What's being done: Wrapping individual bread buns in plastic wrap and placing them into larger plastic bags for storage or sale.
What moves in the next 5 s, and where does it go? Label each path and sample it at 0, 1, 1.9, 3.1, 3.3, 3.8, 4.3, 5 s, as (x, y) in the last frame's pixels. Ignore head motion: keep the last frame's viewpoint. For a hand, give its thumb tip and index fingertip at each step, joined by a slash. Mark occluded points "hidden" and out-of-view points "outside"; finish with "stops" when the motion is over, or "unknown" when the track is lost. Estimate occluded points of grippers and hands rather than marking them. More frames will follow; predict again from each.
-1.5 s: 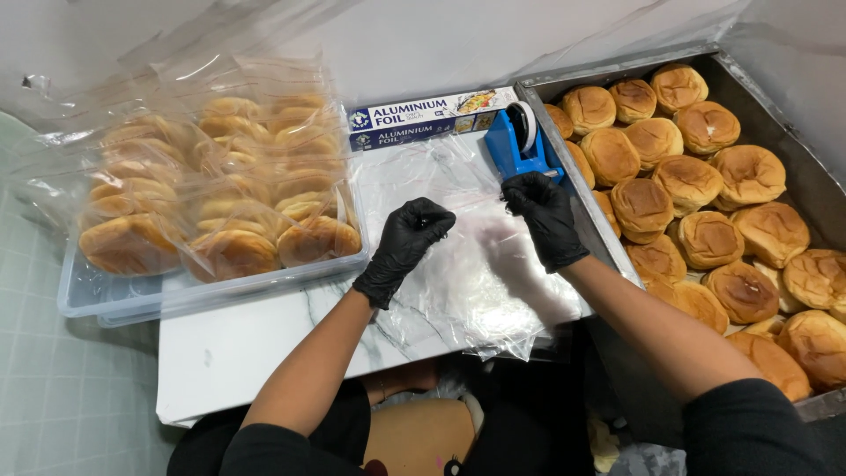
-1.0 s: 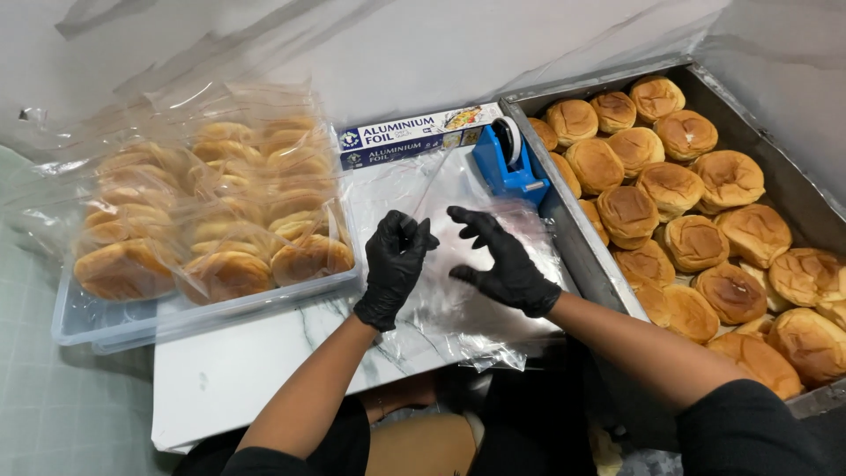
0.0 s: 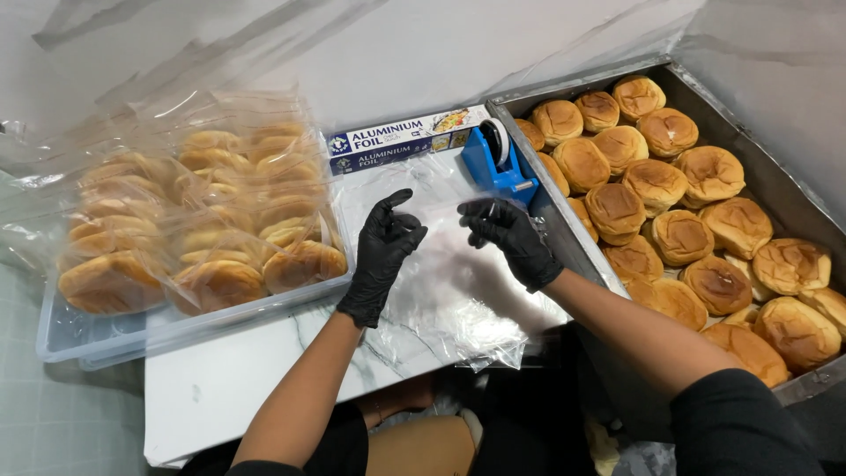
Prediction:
clear plastic bag: (446, 251) (447, 263) (457, 268) stops
left hand: (428, 231)/(407, 192) (415, 219)/(417, 225) (408, 229)/(405, 234) (417, 240)/(413, 242) stops
right hand: (465, 221)/(461, 208) (472, 212)/(469, 212) (577, 177)/(579, 152) (656, 349)/(626, 307) (654, 346)/(624, 304) (646, 326)/(631, 304) (651, 322)/(634, 305) (674, 282)/(670, 266)

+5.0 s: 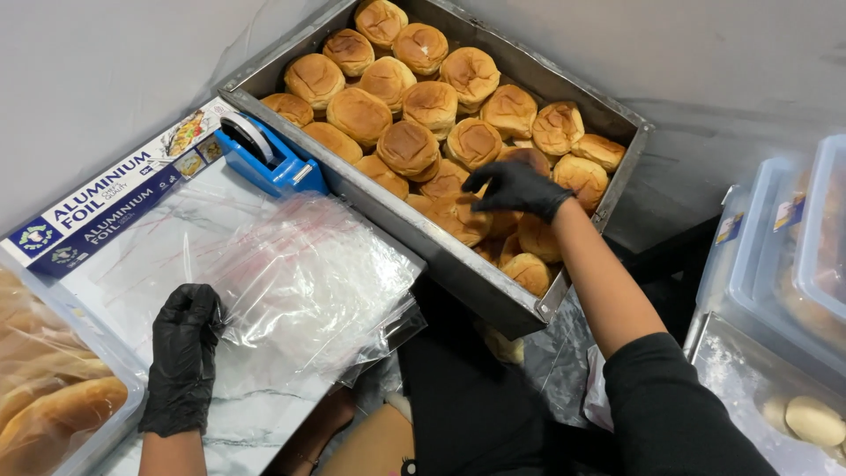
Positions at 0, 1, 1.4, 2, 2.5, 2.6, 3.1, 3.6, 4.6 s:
round bun with dark brown top: (463, 219) (463, 151) (527, 155) (527, 155) (513, 168) (513, 169) (511, 131) (281, 192) (228, 251)
left hand: (211, 290)/(207, 299) (201, 294)/(201, 298) (202, 294)/(204, 299) (204, 301)/(203, 302) (213, 296)/(211, 302) (216, 296)/(213, 301) (228, 295)/(224, 293) (188, 302)/(185, 302) (221, 293)/(227, 289)
right hand: (475, 196)/(467, 181) (450, 184)/(459, 129) (453, 228)/(417, 189) (449, 188)/(437, 132) (496, 188)/(508, 137) (500, 184)/(513, 142) (506, 134)/(517, 110) (284, 172)/(291, 139) (251, 234)/(224, 205)

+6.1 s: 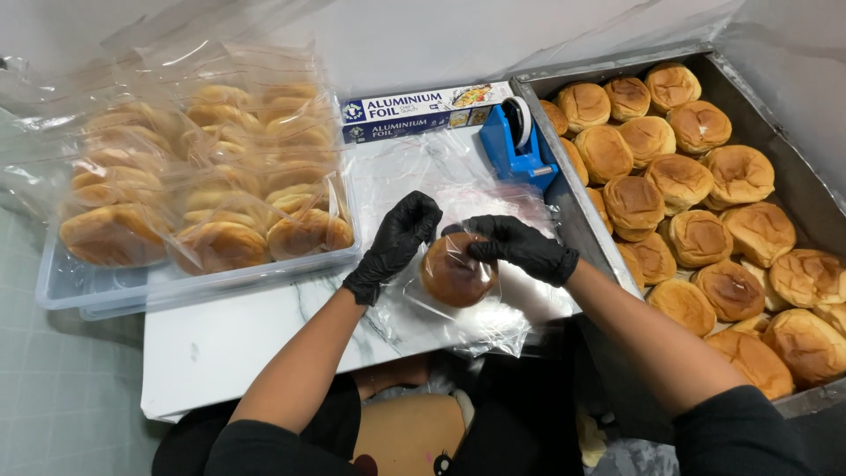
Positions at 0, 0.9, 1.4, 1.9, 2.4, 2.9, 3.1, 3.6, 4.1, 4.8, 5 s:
clear plastic bag: (456, 274) (466, 206) (464, 206) (480, 220) (485, 224) (479, 221) (478, 219) (477, 206) (472, 201) (480, 186) (478, 186)
round bun with dark brown top: (459, 270) (464, 197) (449, 201) (464, 220) (474, 221) (461, 219) (460, 216) (460, 200) (455, 197) (467, 193) (464, 194)
left hand: (438, 213)/(437, 210) (449, 212)/(443, 185) (448, 207)/(446, 189) (472, 226)/(465, 206) (442, 220)/(451, 212) (453, 225)/(461, 209) (447, 220)/(454, 208) (438, 208)/(438, 187) (441, 206)/(435, 183) (462, 232)/(454, 227) (474, 247)/(468, 243)
right hand: (461, 249)/(451, 231) (480, 191)/(487, 199) (496, 188)/(489, 177) (483, 223)/(503, 191) (479, 217)/(493, 196) (497, 205)/(502, 196) (504, 206)/(506, 200) (500, 202)/(494, 205) (505, 200)/(494, 209) (506, 209)/(492, 222) (505, 213)/(493, 225)

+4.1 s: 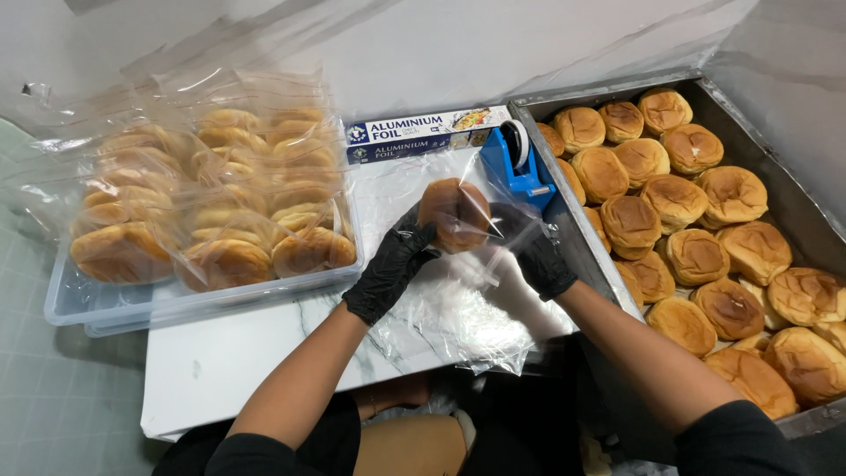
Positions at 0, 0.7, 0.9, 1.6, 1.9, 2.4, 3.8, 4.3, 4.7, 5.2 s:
clear plastic bag: (472, 219) (480, 204) (477, 205) (495, 216) (476, 234) (464, 227) (448, 197) (466, 203) (470, 221) (461, 218)
round bun with dark brown top: (455, 216) (467, 211) (464, 212) (476, 207) (457, 232) (441, 226) (431, 209) (453, 221) (467, 242) (461, 240)
left hand: (442, 224)/(436, 202) (463, 249)/(454, 244) (474, 264)/(468, 260) (414, 211)/(424, 205) (449, 232)/(446, 214) (444, 223)/(436, 213) (435, 222)/(429, 205) (443, 229)/(436, 201) (438, 222)/(437, 203) (418, 213)/(424, 210)
right hand: (504, 218)/(493, 227) (505, 227)/(492, 239) (504, 231)/(492, 243) (484, 229)/(480, 213) (495, 232)/(492, 214) (517, 200)/(505, 188) (501, 209)/(502, 197) (480, 233)/(481, 206) (502, 200)/(494, 199) (506, 197)/(493, 200)

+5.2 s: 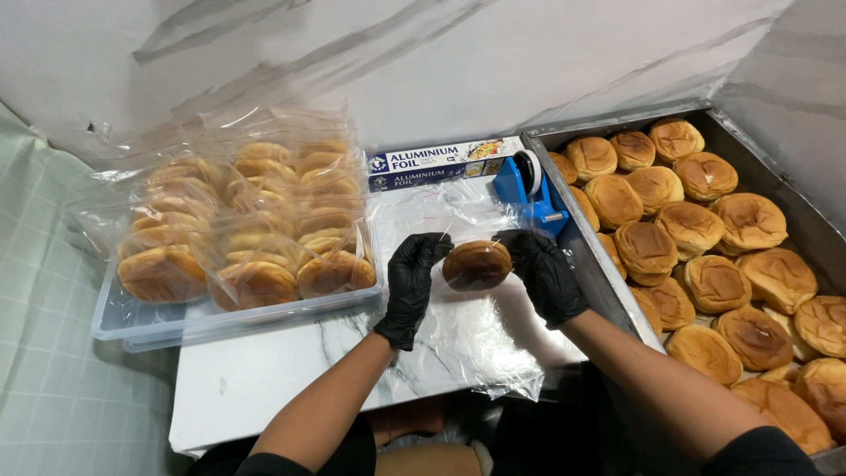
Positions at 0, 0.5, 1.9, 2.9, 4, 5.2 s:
clear plastic bag: (476, 245) (491, 248) (477, 251) (473, 254) (482, 260) (504, 231)
round bun with dark brown top: (476, 266) (484, 264) (462, 261) (458, 259) (475, 273) (496, 245)
left hand: (434, 240)/(441, 237) (459, 249)/(468, 233) (437, 231)/(453, 224) (434, 228)/(445, 221) (436, 243)/(432, 243) (497, 289)/(488, 250)
right hand: (519, 225)/(507, 227) (521, 228)/(510, 229) (511, 234)/(502, 230) (492, 255)/(487, 246) (497, 267)/(494, 246) (515, 231)/(505, 230)

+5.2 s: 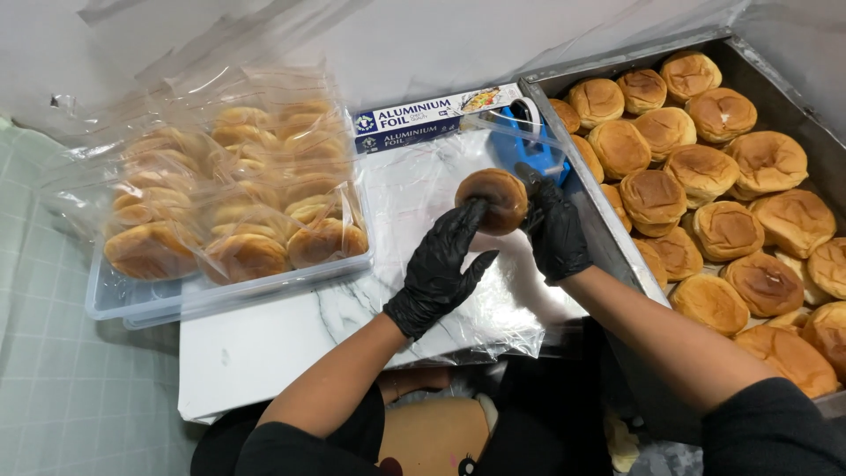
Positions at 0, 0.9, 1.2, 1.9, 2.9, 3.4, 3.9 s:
clear plastic bag: (498, 185) (471, 215) (473, 225) (462, 216) (489, 182) (477, 193) (473, 205)
round bun with dark brown top: (490, 201) (473, 218) (473, 222) (455, 211) (478, 199) (477, 211) (462, 221)
left hand: (493, 247)/(482, 207) (476, 225)/(455, 189) (470, 219)/(454, 190) (446, 201)/(435, 182) (498, 263)/(489, 219) (467, 221)/(438, 176) (457, 238)/(448, 192)
right hand: (510, 185)/(500, 184) (482, 234)/(477, 192) (512, 185)/(517, 159) (491, 223)/(492, 216) (485, 217)/(502, 175) (490, 207)/(492, 185) (536, 183)/(485, 192)

